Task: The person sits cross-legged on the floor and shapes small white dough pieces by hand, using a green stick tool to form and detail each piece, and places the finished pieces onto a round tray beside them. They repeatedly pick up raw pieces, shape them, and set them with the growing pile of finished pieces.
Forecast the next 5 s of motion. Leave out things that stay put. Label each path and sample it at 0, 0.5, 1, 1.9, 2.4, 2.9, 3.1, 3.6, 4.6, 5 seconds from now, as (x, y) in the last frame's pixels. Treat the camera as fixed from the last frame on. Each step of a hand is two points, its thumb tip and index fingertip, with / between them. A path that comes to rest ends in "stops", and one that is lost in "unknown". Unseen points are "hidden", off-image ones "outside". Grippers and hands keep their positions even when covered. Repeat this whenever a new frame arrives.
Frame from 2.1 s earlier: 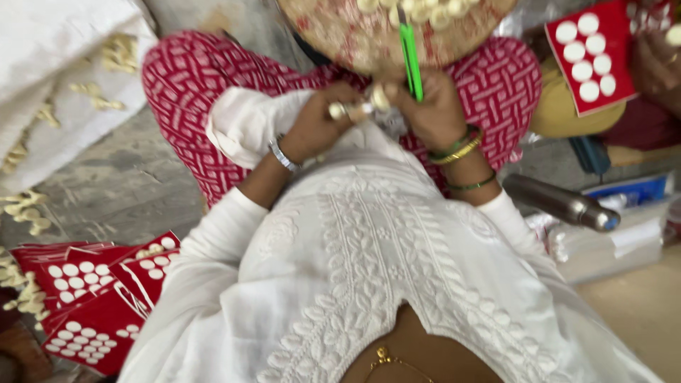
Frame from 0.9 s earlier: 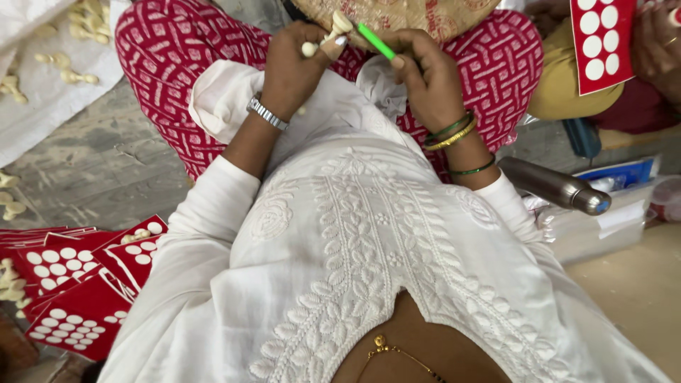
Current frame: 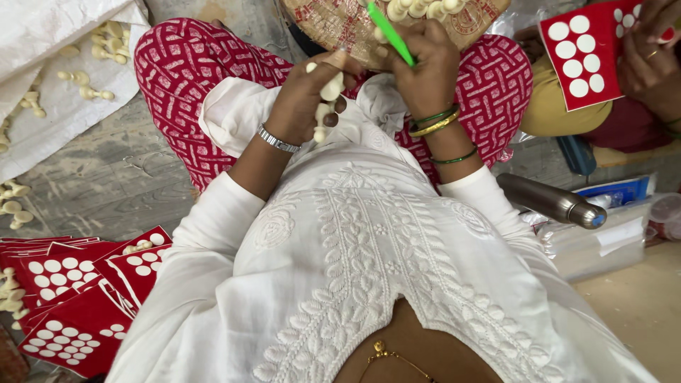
green utility knife: (390, 34) (422, 37) (422, 52) (422, 82) (417, 82) (411, 82) (415, 73) (427, 40) (416, 69) (369, 73)
cream chess pawn: hidden hidden hidden hidden hidden hidden (383, 87) (389, 89) (344, 55) (341, 54)
left hand: (339, 54)/(356, 72) (336, 57)/(351, 68) (367, 89)/(360, 85) unknown
right hand: (385, 51)/(391, 23) (403, 30)/(427, 40) unknown

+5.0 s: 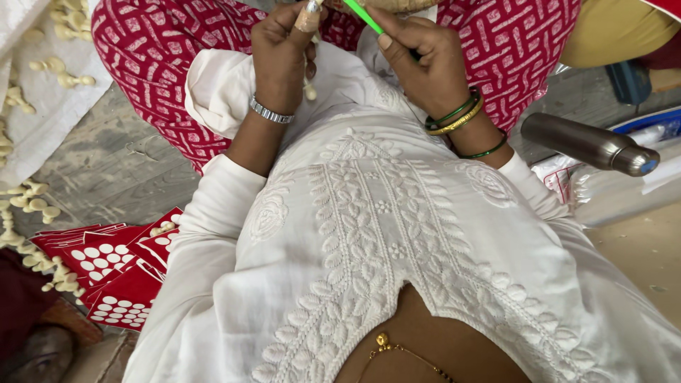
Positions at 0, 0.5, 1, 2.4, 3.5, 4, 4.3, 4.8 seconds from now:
green utility knife: (364, 16) (366, 5) outside hidden (427, 15) (400, 9) (404, 7) (409, 13)
cream chess pawn: hidden hidden hidden outside (337, 2) (301, 9) (324, 24) (370, 52)
cream chess pawn: hidden hidden hidden (314, 88) (311, 91) (296, 84) (290, 90) (306, 119)
right hand: (379, 40)/(372, 6) (386, 28)/outside (426, 5)/outside unknown

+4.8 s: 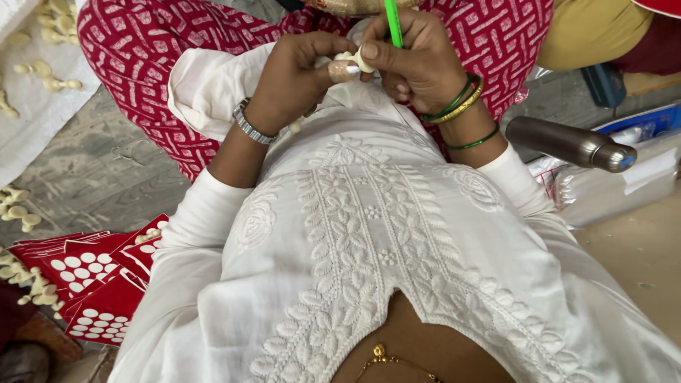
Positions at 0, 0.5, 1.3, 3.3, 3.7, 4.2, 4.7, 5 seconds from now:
green utility knife: (394, 21) (374, 18) (353, 31) (398, 15) (402, 14) (416, 14) (416, 2) (398, 14)
cream chess pawn: (356, 60) (311, 11) (321, 17) hidden hidden hidden hidden hidden
cream chess pawn: (295, 127) (287, 104) (295, 106) hidden (342, 10) (357, 6) (363, 22) (335, 11)
left hand: (352, 65)/(358, 53) (302, 21)/(306, 22) (309, 23)/(314, 28) unknown
right hand: (369, 42)/(366, 45) (379, 36)/(372, 3) (366, 52)/(360, 19) (373, 22)/(376, 13) (373, 19)/(372, 12) (383, 11)/(384, 11) (378, 10)/(376, 8) (373, 5)/(370, 19)

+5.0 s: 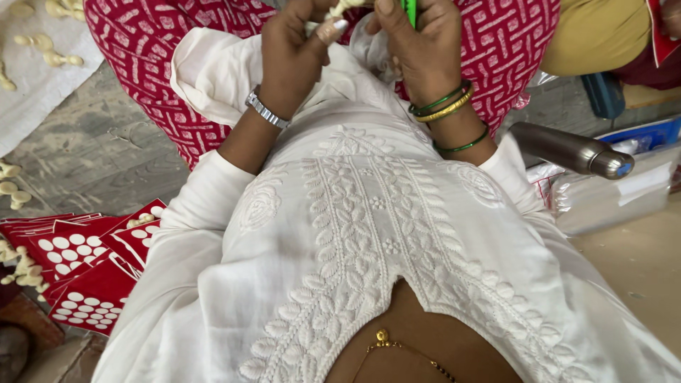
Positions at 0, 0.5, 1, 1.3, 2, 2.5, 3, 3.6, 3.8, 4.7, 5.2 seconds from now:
green utility knife: (409, 12) (361, 18) (365, 23) (363, 13) (383, 1) (402, 2) (389, 24) (376, 6) (364, 14) outside outside
cream chess pawn: (347, 5) (339, 5) (332, 4) (329, 3) hidden hidden hidden hidden hidden hidden hidden
cream chess pawn: hidden hidden hidden hidden hidden (328, 34) (354, 50) (340, 1) (332, 2) hidden hidden
left hand: (339, 25)/(337, 8) (314, 9)/(314, 20) (320, 15)/(319, 18) (320, 10)/(322, 9) unknown
right hand: (385, 1)/(381, 15) (374, 36)/(368, 7) (379, 41)/(369, 10) (378, 37)/(373, 5) (392, 28)/outside (373, 26)/outside (361, 53)/(360, 34) (378, 31)/outside (373, 35)/(372, 4) outside (412, 5)/outside

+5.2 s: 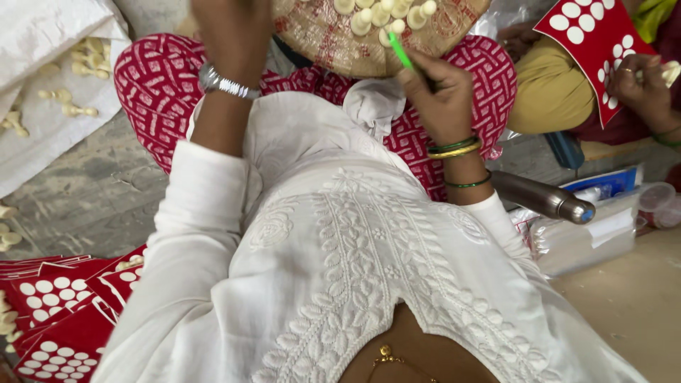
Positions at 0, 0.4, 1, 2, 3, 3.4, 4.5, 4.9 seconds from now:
green utility knife: (400, 52) (384, 59) (379, 81) (360, 70) (366, 55) stops
handful of cream chess pawns: hidden hidden hidden hidden (38, 122) (23, 123) (20, 130) (108, 71)
left hand: outside (83, 82)/(75, 85) (81, 16)/(45, 13) (74, 63)/(44, 59) outside/(3, 116) outside outside (67, 62)/(77, 44)
right hand: (402, 72)/(406, 47) (369, 53)/(373, 43) (362, 72)/(367, 64) (348, 66)/(357, 59) (356, 59)/(361, 49) (355, 57)/(361, 48) (360, 54)/(362, 47) (355, 55)/(355, 47)

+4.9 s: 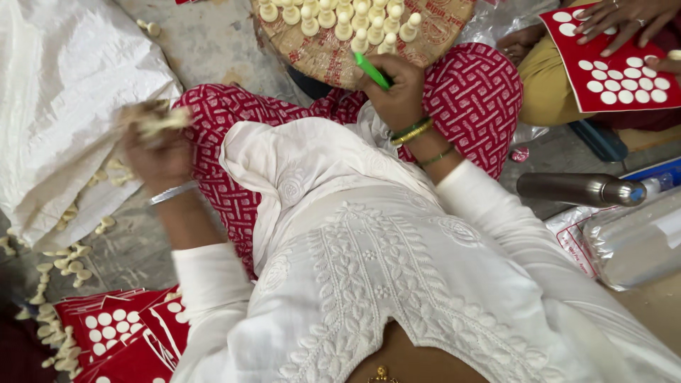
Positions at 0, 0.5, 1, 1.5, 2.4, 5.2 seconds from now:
green utility knife: (371, 70) (369, 105) (418, 87) (408, 105) (366, 101) (415, 98)
handful of cream chess pawns: (160, 121) (324, 114) (320, 122) (344, 130) (320, 128) (334, 138)
left hand: (129, 116)/(138, 103) (350, 121)/(335, 101) (332, 113)/(326, 97) (358, 132)/(361, 120) (321, 97)/(325, 110) (337, 118)/(339, 112)
right hand: (358, 74)/(357, 66) (355, 127)/(356, 113) (381, 116)/(377, 109) (376, 109)/(373, 103) (370, 110)/(366, 92) (373, 99)/(384, 107)

